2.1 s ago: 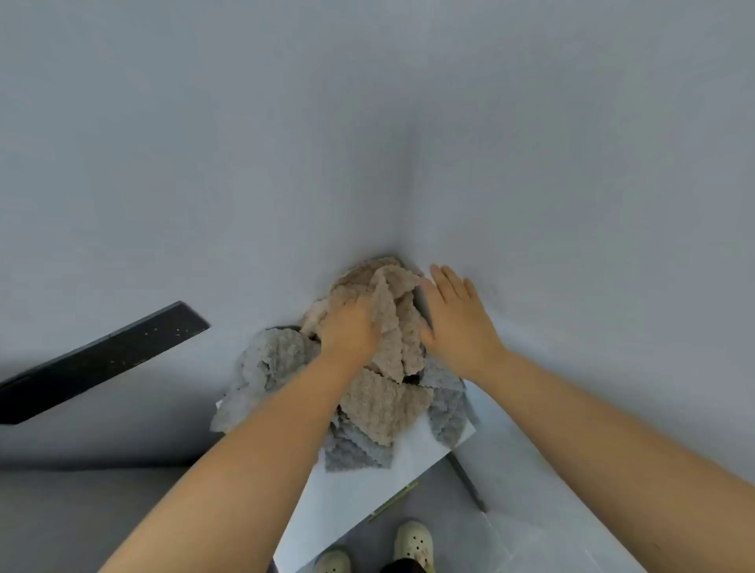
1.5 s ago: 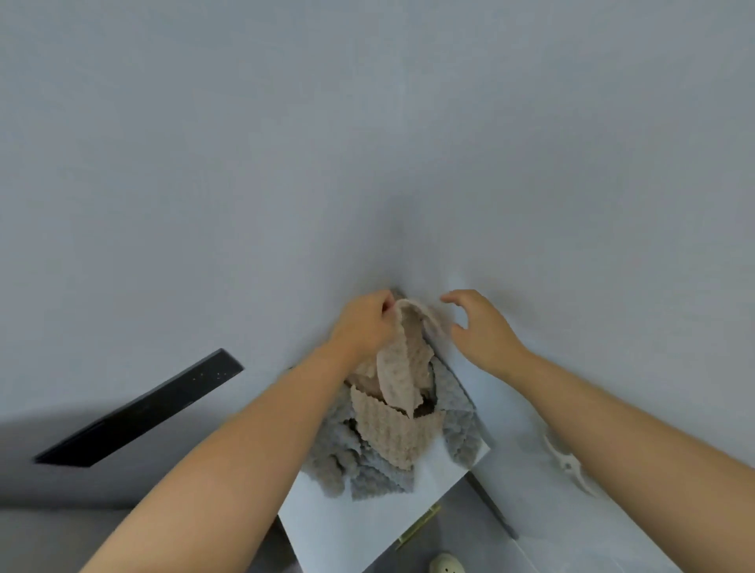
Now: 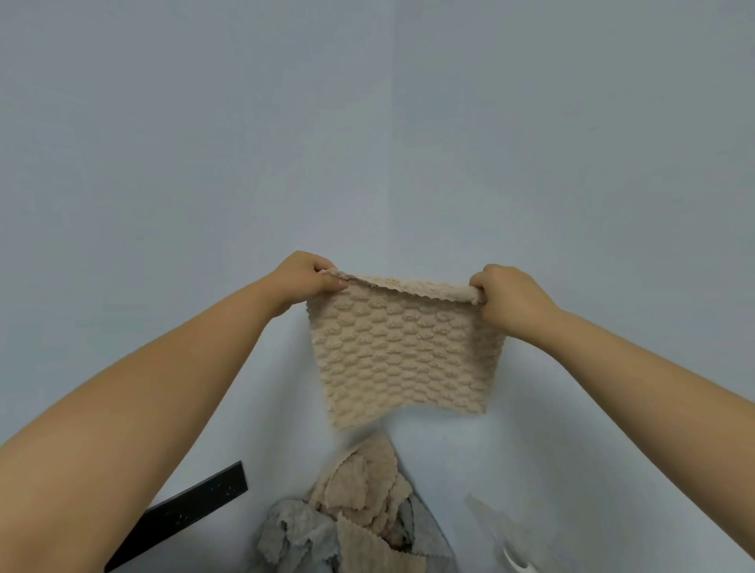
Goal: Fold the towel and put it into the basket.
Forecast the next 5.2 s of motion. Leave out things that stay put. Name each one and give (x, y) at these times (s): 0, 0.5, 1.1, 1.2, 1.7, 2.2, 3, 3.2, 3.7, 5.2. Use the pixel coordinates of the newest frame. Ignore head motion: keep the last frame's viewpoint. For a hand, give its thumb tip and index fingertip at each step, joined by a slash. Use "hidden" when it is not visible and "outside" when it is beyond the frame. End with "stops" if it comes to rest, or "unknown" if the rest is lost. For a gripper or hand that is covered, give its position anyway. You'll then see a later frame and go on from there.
beige textured towel: (405, 348) (405, 387) (398, 359) (403, 355) (428, 425) (447, 389) (437, 366) (444, 364) (426, 335) (434, 350)
left hand: (348, 284)/(342, 290) (330, 325)/(330, 317) (364, 299)/(361, 302) (377, 297)/(369, 303) (413, 313)/(416, 321) (423, 334)/(430, 313) (407, 294)/(419, 302) (415, 297)/(421, 299) (411, 272)/(416, 290) (401, 312)/(397, 308)
right hand: (497, 303)/(486, 307) (459, 298)/(465, 310) (466, 325)/(440, 330) (459, 313)/(448, 328) (428, 329)/(431, 330) (425, 310)/(448, 313) (446, 301)/(457, 302) (450, 297)/(477, 297) (488, 251)/(450, 269) (459, 309)/(461, 305)

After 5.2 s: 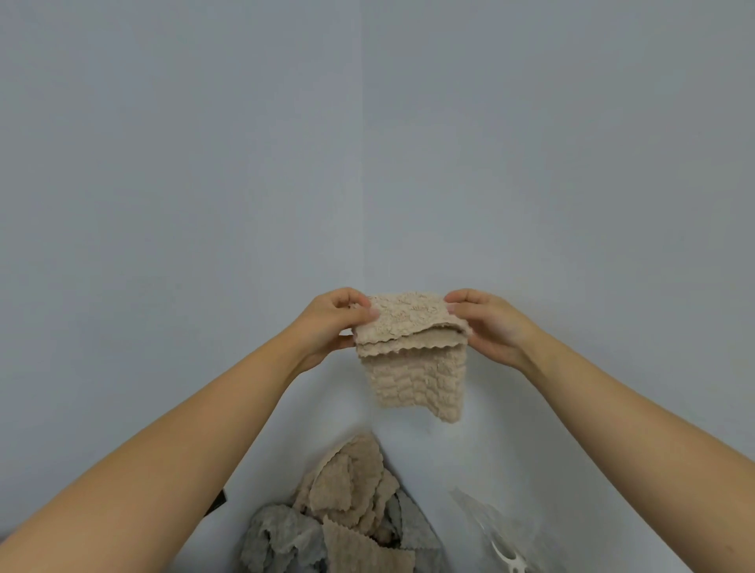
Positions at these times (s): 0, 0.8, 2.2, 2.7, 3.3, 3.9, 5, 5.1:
beige textured towel: (414, 351) (403, 353) (415, 346) (409, 342) (409, 348) (407, 319) (435, 379) (445, 386)
left hand: (378, 312)/(374, 308) (379, 308)/(381, 296) (360, 288)/(364, 311) (384, 328)/(393, 324) (392, 338)/(395, 317) (369, 334)/(378, 313) (411, 381)/(405, 375) (428, 387)/(421, 382)
right hand: (440, 306)/(441, 302) (430, 328)/(423, 327) (455, 287)/(430, 298) (437, 308)/(428, 295) (439, 305)/(418, 317) (448, 330)/(421, 316) (449, 409)/(440, 362) (456, 404)/(454, 373)

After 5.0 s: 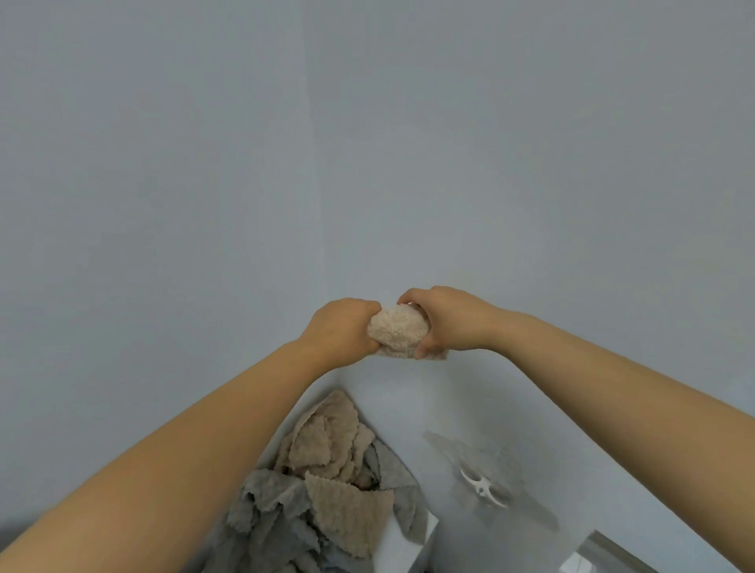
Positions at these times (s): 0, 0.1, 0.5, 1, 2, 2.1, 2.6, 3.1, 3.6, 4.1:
beige textured towel: (400, 330) (410, 335) (511, 385) (732, 490) outside outside outside outside outside outside
left hand: (376, 334)/(370, 329) (394, 337)/(386, 333) (477, 373)/(475, 365) (633, 479)/(648, 464) outside outside outside outside outside outside
right hand: (415, 355)/(403, 313) (421, 350)/(418, 322) (529, 401)/(538, 388) (741, 520)/outside outside outside outside outside outside outside

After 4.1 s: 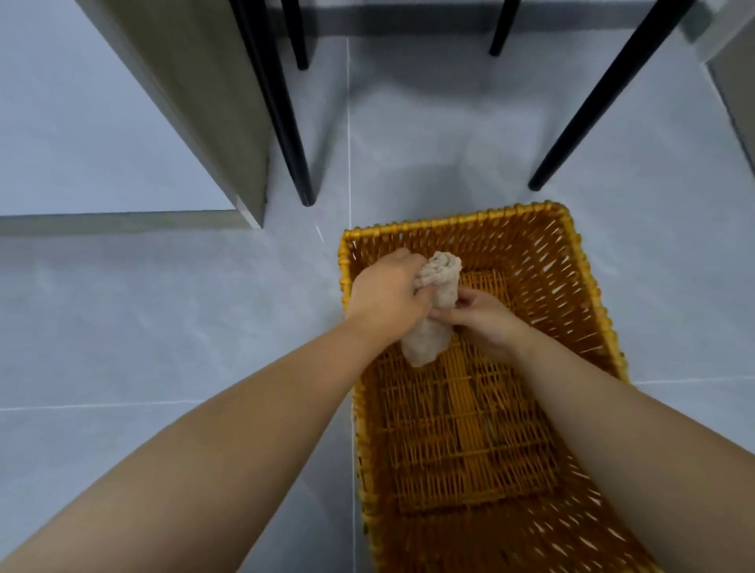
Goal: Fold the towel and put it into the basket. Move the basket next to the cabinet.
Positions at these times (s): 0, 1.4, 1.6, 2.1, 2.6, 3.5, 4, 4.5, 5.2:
beige textured towel: (433, 307) (385, 312) (382, 323) (373, 292) (365, 268) hidden hidden hidden hidden
orange wicker basket: (478, 408) (478, 408) (483, 392) (432, 354) (415, 336) hidden hidden hidden hidden
left hand: (431, 280)/(423, 271) (354, 272)/(362, 275) (361, 287)/(357, 284) (333, 289)/(335, 298) (326, 314)/(332, 290) unknown
right hand: (426, 316)/(423, 294) (372, 324)/(383, 286) (390, 316)/(392, 290) (474, 262)/(490, 209) (547, 285)/(577, 250) unknown

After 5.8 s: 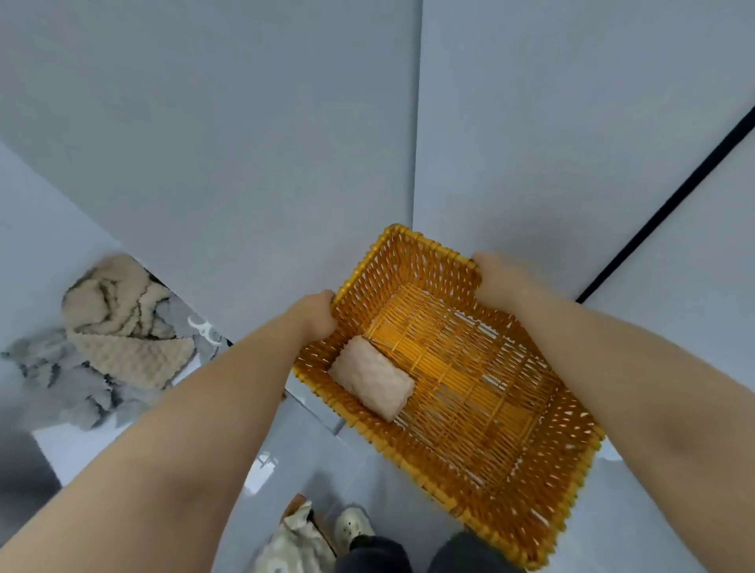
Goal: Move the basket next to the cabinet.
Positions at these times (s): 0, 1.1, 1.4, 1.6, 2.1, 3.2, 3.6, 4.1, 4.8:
beige textured towel: (372, 377) (394, 387) (374, 403) (377, 418) (370, 449) (354, 457) (354, 448) stops
orange wicker basket: (454, 392) (466, 374) (436, 390) (431, 408) (412, 439) (401, 454) (400, 442) stops
left hand: (336, 316)/(334, 300) (370, 326)/(372, 331) (364, 353)/(363, 359) (368, 376)/(366, 381) (360, 416)/(357, 416) (343, 441)/(341, 442) (338, 443)/(335, 445) (338, 436)/(336, 439) (339, 433)/(335, 435)
right hand: (481, 285)/(476, 273) (507, 342)/(531, 304) (446, 401)/(466, 381) (439, 418)/(457, 400) (412, 448)/(424, 434) (353, 486)/(354, 475) (357, 473)/(358, 464) (355, 467)/(358, 452) (350, 467)/(355, 462)

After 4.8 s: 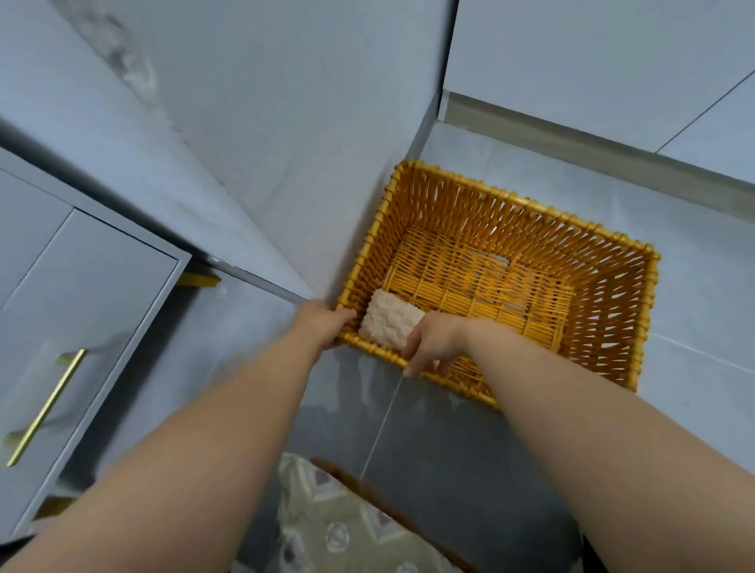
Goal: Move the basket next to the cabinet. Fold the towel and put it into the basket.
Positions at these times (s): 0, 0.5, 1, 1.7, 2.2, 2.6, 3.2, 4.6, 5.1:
left hand: (354, 312)/(347, 318) (311, 290)/(314, 298) (207, 254)/(216, 266) unknown
right hand: (404, 375)/(406, 360) (399, 309)/(405, 317) (309, 291)/(326, 298) outside outside unknown

